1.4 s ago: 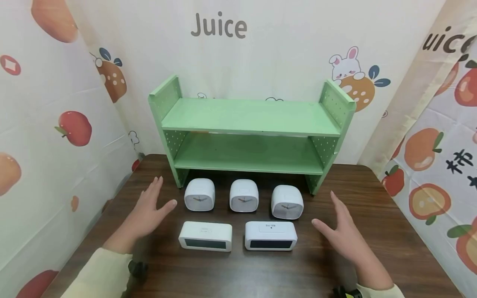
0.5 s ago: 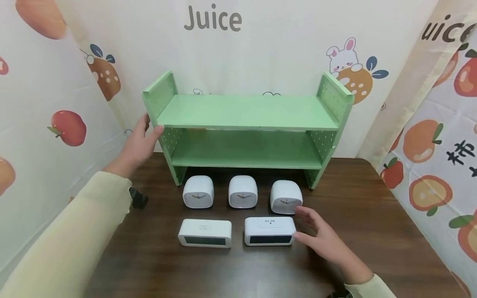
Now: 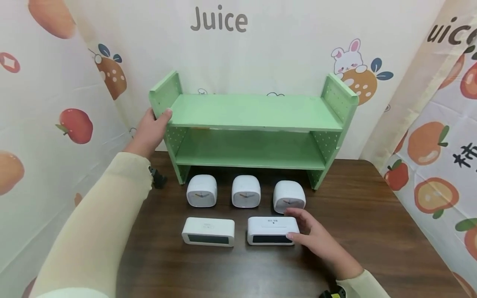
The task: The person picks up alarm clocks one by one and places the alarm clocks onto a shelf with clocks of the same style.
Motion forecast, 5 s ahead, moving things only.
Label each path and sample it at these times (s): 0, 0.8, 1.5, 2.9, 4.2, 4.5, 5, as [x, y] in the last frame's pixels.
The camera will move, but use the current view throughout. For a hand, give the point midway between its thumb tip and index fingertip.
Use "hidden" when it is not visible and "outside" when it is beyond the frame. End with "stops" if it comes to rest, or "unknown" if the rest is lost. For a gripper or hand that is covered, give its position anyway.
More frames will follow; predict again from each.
white rectangular digital alarm clock: [274, 231] [274, 232] [274, 231] [275, 226] [264, 201] [259, 195] [253, 174]
right hand: [287, 224] [283, 226] [282, 228] [285, 223] [274, 196] [269, 188] [264, 167]

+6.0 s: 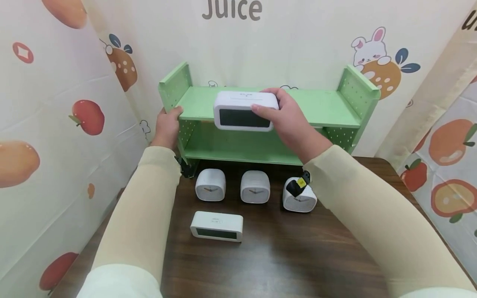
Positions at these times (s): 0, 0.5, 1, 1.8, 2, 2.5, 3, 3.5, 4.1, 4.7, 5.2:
white rectangular digital alarm clock: [246, 111] [235, 92] [231, 85] [234, 94] stops
right hand: [256, 100] [244, 79] [238, 72] [241, 81] [240, 81] [241, 81] [248, 70] [270, 69] [273, 109] [258, 163] [243, 189]

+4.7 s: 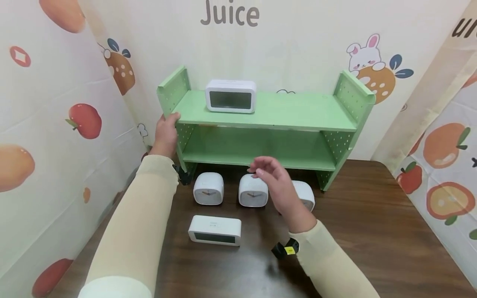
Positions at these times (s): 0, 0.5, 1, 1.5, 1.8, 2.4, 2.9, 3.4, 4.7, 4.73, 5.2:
cream-white rectangular digital alarm clock: [215, 230] [215, 230] [215, 230] [215, 230] [215, 231] [213, 231] [213, 231] [214, 233] [229, 221] [230, 221] [239, 209]
right hand: [256, 166] [241, 193] [231, 207] [226, 222] [223, 229] [219, 231] [220, 230] [221, 231] [236, 218] [236, 217] [247, 206]

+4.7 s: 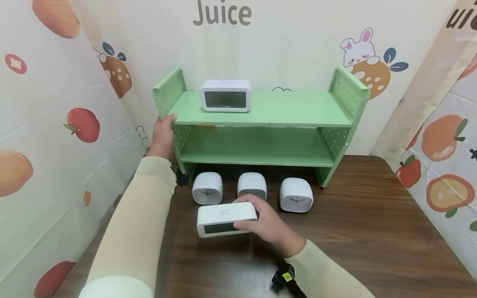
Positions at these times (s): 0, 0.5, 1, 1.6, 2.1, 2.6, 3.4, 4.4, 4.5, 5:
cream-white rectangular digital alarm clock: [227, 219] [236, 208] [262, 195] [281, 170] [297, 138] [303, 112] [299, 95] [290, 101] stops
right hand: [233, 216] [243, 204] [270, 191] [290, 165] [310, 131] [316, 102] [309, 86] [298, 92] [298, 93] [298, 89]

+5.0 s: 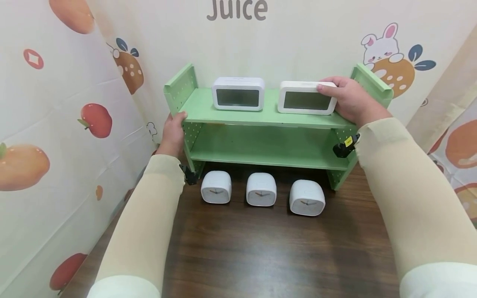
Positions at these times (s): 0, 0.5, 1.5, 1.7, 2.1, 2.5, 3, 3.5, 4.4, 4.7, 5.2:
right hand: [314, 87] [315, 85] [338, 72] [347, 77] [353, 102] [344, 134] [334, 162] [318, 176] [309, 193] stops

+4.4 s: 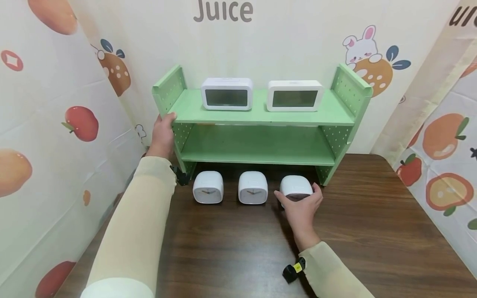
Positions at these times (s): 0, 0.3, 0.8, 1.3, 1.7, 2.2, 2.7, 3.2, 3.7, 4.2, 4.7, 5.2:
white rounded analog alarm clock: [297, 191] [296, 190] [296, 190] [300, 186] [304, 180] [311, 162] [312, 146] [307, 141] stops
right hand: [298, 189] [296, 189] [297, 189] [300, 183] [304, 178] [312, 159] [312, 141] [308, 136] [305, 135] [305, 134] stops

